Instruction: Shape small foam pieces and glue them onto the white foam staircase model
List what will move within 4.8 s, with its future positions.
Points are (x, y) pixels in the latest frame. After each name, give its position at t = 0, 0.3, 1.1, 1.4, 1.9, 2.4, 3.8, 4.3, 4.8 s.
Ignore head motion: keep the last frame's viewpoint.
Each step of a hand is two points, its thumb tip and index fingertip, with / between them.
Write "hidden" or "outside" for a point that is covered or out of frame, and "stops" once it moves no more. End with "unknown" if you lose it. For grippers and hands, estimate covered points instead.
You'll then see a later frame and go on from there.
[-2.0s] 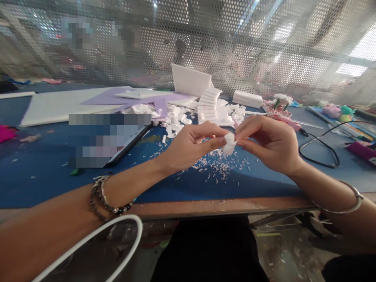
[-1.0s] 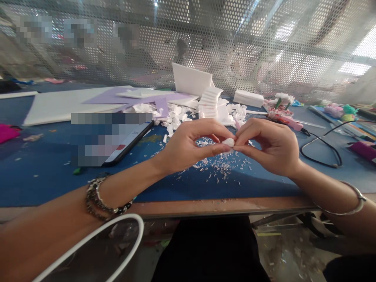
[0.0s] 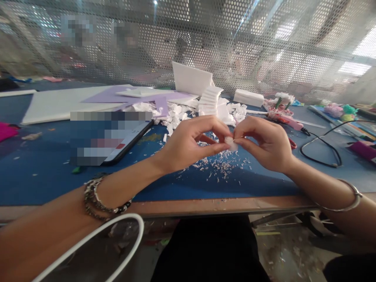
small white foam piece: (231, 144) (233, 145) (231, 143) (230, 138) (232, 142) (232, 141) (229, 138) (229, 133) (217, 119)
pink hot glue gun: (287, 119) (287, 119) (287, 119) (287, 119) (287, 119) (287, 119) hidden (282, 118) (272, 89)
left hand: (229, 148)/(230, 141) (229, 143)/(231, 137) (230, 139)/(228, 138) (232, 145)/(229, 139) (230, 142)/(233, 139) (230, 144)/(236, 133) (227, 144)/(229, 138) (221, 140)/(227, 136) (214, 129)/(212, 114)
right hand: (237, 141)/(237, 142) (238, 142)/(237, 142) (233, 142)/(233, 142) (232, 142)/(238, 143) (236, 142)/(239, 140) (236, 143)/(239, 145) (255, 111)/(255, 119) (285, 116)/(283, 111) (271, 102)/(276, 105)

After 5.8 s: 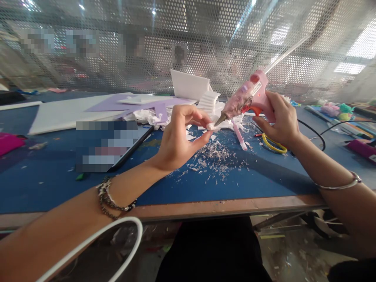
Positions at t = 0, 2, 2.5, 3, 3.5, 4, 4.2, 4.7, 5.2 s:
small white foam piece: (211, 126) (215, 128) (220, 134) (222, 136) stops
pink hot glue gun: (248, 96) (286, 122) (289, 127) stops
left hand: (210, 134)/(203, 120) (213, 139)/(208, 123) (218, 144)/(214, 127) (220, 146)/(219, 131) (220, 147)/(221, 134) (220, 146)/(224, 137) (220, 147)/(225, 137) (222, 148)/(224, 135) (223, 147)/(224, 140)
right hand: (250, 121)/(258, 94) (276, 117)/(288, 118) (232, 143)/(234, 133) (231, 143)/(227, 143) (232, 141)/(230, 143) (230, 141)/(231, 142) (230, 141)/(233, 143) (230, 143)/(233, 144) (230, 144)/(229, 144)

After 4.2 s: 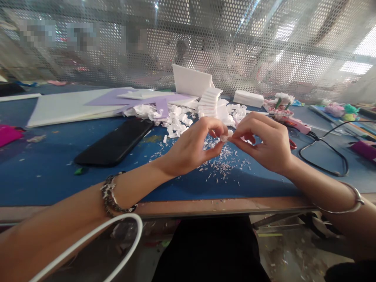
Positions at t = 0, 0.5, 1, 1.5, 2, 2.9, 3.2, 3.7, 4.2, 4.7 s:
left hand: (222, 144)/(228, 135) (224, 146)/(227, 132) (226, 145)/(227, 137) (224, 144)/(229, 137) (224, 145)/(232, 139) (224, 145)/(225, 120) stops
right hand: (233, 139)/(236, 140) (233, 141)/(236, 142) (233, 141)/(232, 142) (234, 140)/(232, 141) (234, 140)/(231, 142) (239, 129)/(242, 135) (238, 130)/(237, 137) (240, 126)/(242, 135) (237, 132)/(237, 138) (231, 140)/(234, 137)

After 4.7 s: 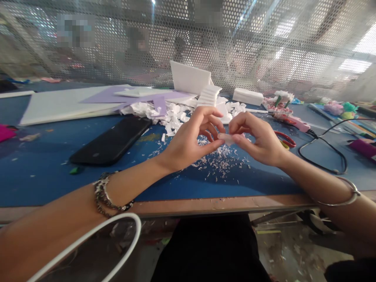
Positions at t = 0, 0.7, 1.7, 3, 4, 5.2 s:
left hand: (223, 144)/(224, 118) (223, 145)/(227, 121) (225, 146)/(222, 119) (223, 141)/(219, 118) (222, 140)/(218, 118) (218, 135)/(217, 117)
right hand: (230, 138)/(233, 136) (226, 140)/(232, 139) (231, 132)/(230, 137) (235, 127)/(238, 135) (237, 128)/(239, 134) (233, 132)/(233, 136)

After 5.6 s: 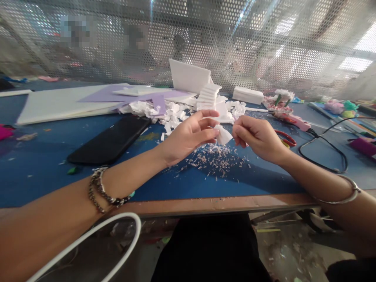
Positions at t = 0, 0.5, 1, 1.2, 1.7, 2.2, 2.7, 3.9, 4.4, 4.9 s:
small white foam piece: (223, 135) (224, 138) (228, 134) (228, 137) (227, 138) (226, 139) (225, 139) (219, 133) (217, 124) (209, 113)
yellow-handled scissors: (283, 142) (283, 142) (283, 142) (283, 142) (283, 142) (283, 142) (283, 142) (283, 142) (283, 142) (280, 128)
left hand: (219, 132)/(218, 116) (220, 133)/(221, 118) (226, 144)/(225, 127) (228, 145)/(226, 133) (227, 143)/(224, 138) (222, 132)/(221, 136) (206, 112)/(201, 131) (217, 131)/(213, 131) (214, 125)/(212, 123) (204, 111)/(205, 116)
right hand: (234, 126)/(238, 140) (236, 128)/(230, 139) (227, 140)/(230, 133) (230, 141)/(230, 136) (230, 141)/(230, 142) (231, 143)/(230, 142) (231, 143)/(230, 140) (233, 135)/(226, 130) unknown

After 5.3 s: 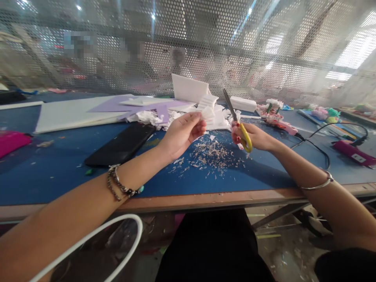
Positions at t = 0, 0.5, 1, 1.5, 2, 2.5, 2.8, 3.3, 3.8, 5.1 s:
small white foam piece: (207, 114) (201, 104) (206, 116) (208, 116) (208, 119) (209, 121) (209, 121) (214, 138) (211, 160) (212, 160)
yellow-handled scissors: (240, 127) (230, 138) (229, 139) (229, 140) (229, 140) (228, 140) (229, 140) (252, 122) (263, 143) (263, 143)
left hand: (200, 115)/(201, 119) (194, 107)/(197, 112) (204, 119)/(204, 121) (205, 121)/(205, 123) (210, 121)/(209, 124) (208, 122)/(210, 128) (210, 123)/(210, 128) (214, 137)/(206, 147) (217, 165)/(210, 161) (221, 136)/(221, 135)
right hand: (232, 128)/(235, 139) (221, 151)/(227, 141) (219, 146)/(226, 146) (219, 146)/(232, 149) (217, 143)/(235, 149) (217, 143)/(234, 151) (218, 143)/(236, 150) (245, 126)/(257, 131) (269, 122)/(268, 126) (219, 131)/(228, 147)

